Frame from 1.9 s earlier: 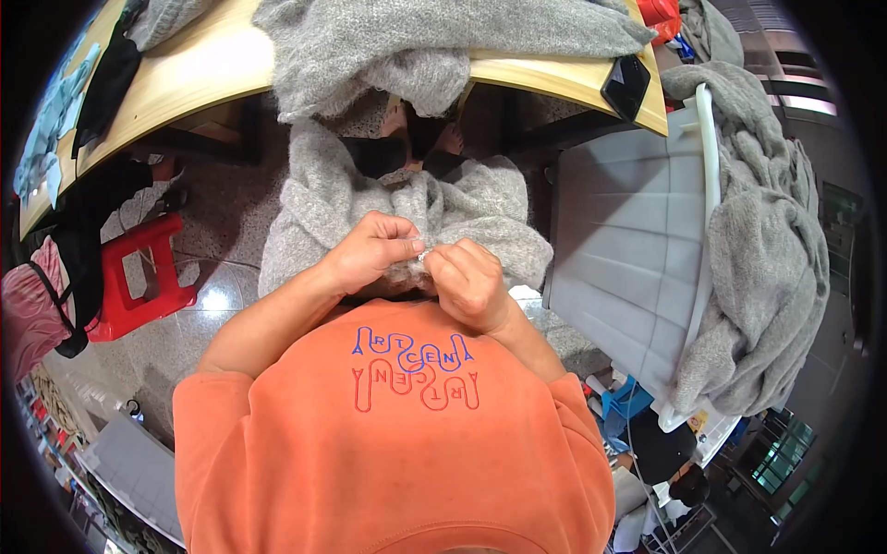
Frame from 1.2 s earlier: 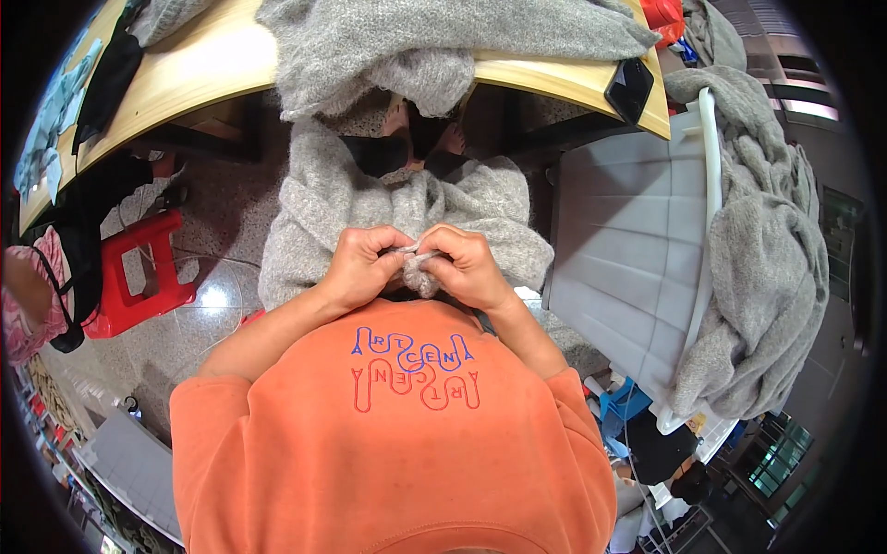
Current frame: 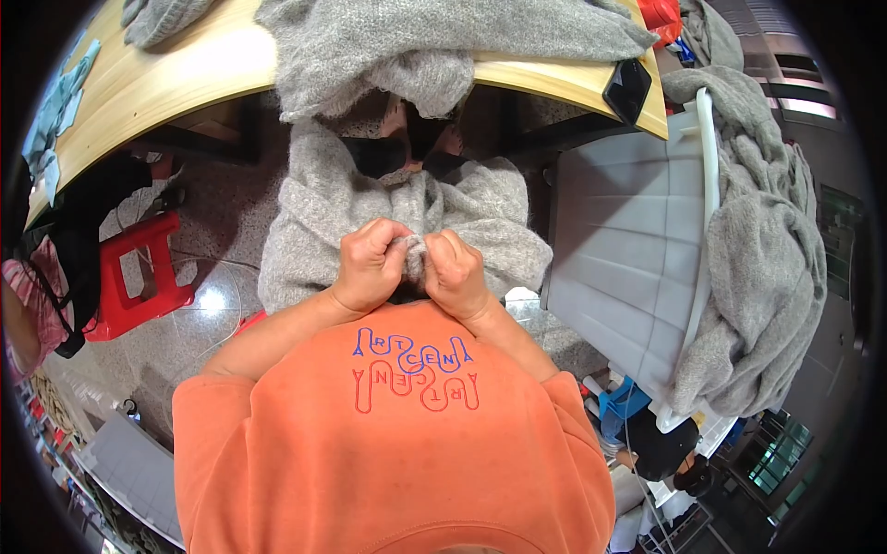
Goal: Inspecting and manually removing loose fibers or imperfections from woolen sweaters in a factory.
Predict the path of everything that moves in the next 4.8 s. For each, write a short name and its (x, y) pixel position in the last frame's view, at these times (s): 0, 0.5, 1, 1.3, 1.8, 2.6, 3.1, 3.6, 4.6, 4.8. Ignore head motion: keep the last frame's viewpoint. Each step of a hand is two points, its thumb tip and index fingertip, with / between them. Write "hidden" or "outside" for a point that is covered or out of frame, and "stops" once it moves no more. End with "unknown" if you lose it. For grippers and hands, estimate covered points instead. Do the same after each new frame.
left hand: (399, 239)/(404, 236) (398, 237)/(405, 234) (387, 236)/(387, 229) (382, 235)/(379, 228) (393, 248)/(389, 246) (349, 202)/(349, 202) (431, 255)/(431, 255) (425, 252)/(426, 259) (408, 254)/(413, 253) (398, 257)/(410, 250)
right hand: (429, 253)/(428, 247) (425, 248)/(422, 240) (459, 243)/(461, 236) (461, 242)/(461, 221) (413, 245)/(413, 245) (467, 272)/(458, 260) (435, 282)/(435, 271) (433, 276)/(434, 264) (432, 266)/(422, 256) (429, 265)/(421, 255)

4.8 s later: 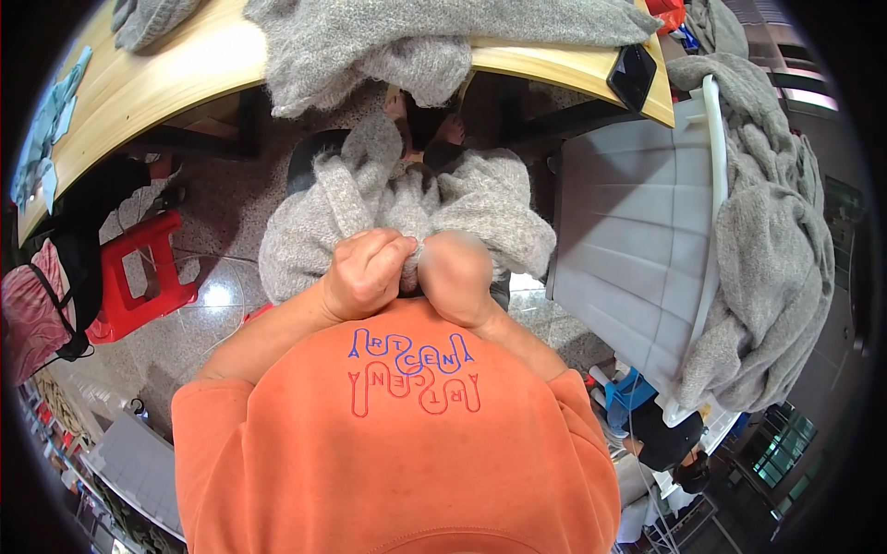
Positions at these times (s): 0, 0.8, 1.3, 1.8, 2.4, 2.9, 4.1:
gray wool sweater: (405, 211) (410, 212) (397, 220) (373, 223) (383, 222) (491, 235) (837, 290)
left hand: (398, 251)/(409, 243) (420, 265)/(424, 259) (346, 254)/(332, 234) (245, 264)/(245, 246) (323, 272)/(304, 230) (414, 221)/(414, 182) (564, 26)/(571, 2)
right hand: (429, 258)/(421, 248) (436, 253)/(440, 248) (452, 240)/(450, 210) (489, 256)/(492, 239) (454, 270)/(447, 259) (419, 238)/(422, 233) (465, 242)/(463, 244)

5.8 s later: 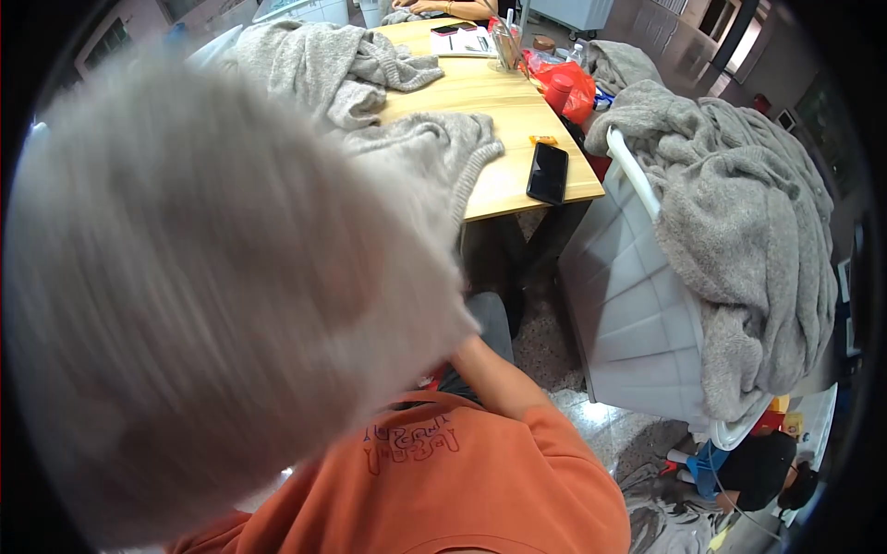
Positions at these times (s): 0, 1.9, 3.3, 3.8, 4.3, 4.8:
gray wool sweater: (249, 277) (245, 425) (437, 363) (424, 355) stops
left hand: (254, 326)/(250, 308) (296, 315)/(310, 300) (373, 336)/(385, 329) (411, 359)/(415, 351) (415, 363)/(419, 360) (405, 359)/(409, 353)
right hand: (434, 279)/(404, 282) (390, 385)/(377, 366) (501, 333)/(508, 321) (428, 360)/(421, 359) (429, 362)/(420, 351) (436, 383)/(424, 379)

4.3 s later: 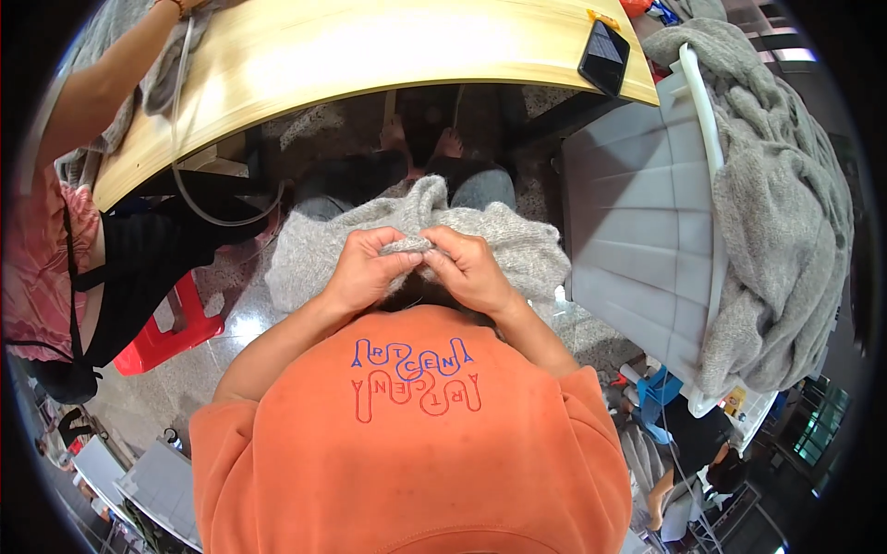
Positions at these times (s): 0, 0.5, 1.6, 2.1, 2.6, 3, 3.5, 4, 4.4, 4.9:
left hand: (416, 258)/(421, 254) (402, 250)/(408, 242) (396, 254)/(401, 248) (382, 253)/(396, 241) (380, 249)/(378, 242) (401, 258)/(399, 259) (409, 268)/(406, 270) (405, 261)/(409, 257) (401, 261)/(404, 257) (404, 268)/(400, 264)
right hand: (433, 258)/(424, 242) (439, 288)/(426, 283) (420, 261)/(415, 252) (412, 252)/(420, 254) (472, 227)/(469, 221) (416, 258)/(414, 251) (410, 256)/(412, 258) (420, 247)/(418, 254) (414, 255)/(412, 259) (411, 252)/(409, 255)

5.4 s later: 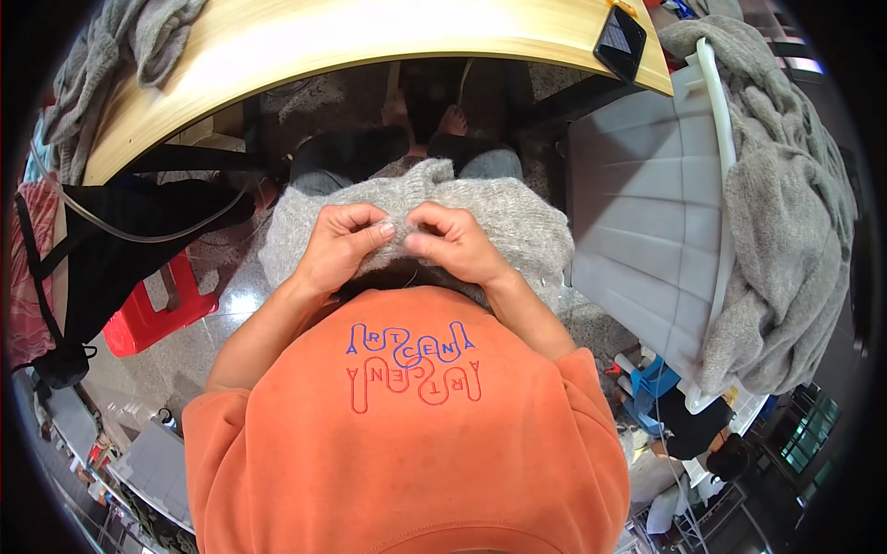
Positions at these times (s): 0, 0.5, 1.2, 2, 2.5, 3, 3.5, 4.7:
left hand: (393, 232)/(396, 234) (392, 231)/(393, 229) (380, 221)/(383, 220) (419, 224)/(420, 225) (415, 232)/(419, 230) (410, 229)/(414, 230) (405, 234)/(407, 231) (398, 235)/(400, 230)
right hand: (412, 229)/(413, 232) (417, 232)/(414, 237) (460, 245)/(473, 219) (437, 263)/(431, 250) (438, 245)/(433, 232) (433, 252)/(428, 238) (426, 246)/(418, 235) (431, 248)/(420, 232)

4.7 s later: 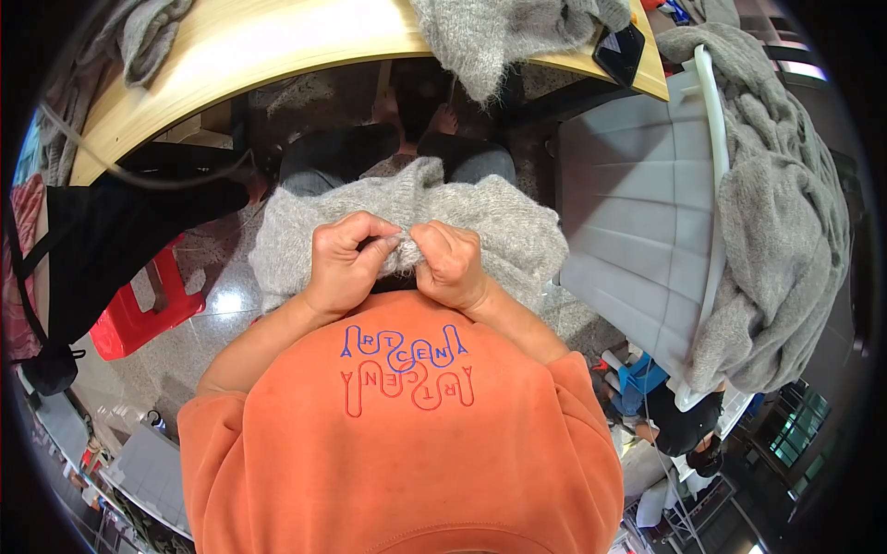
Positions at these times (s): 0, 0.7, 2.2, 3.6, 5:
left hand: (391, 240)/(393, 235) (386, 236)/(386, 236) (396, 244)/(391, 243) (388, 248)/(387, 242) (413, 241)/(417, 240)
right hand: (425, 252)/(414, 236) (429, 248)/(416, 232) (406, 237)/(410, 236) (402, 245)/(401, 248) (434, 272)/(428, 260)

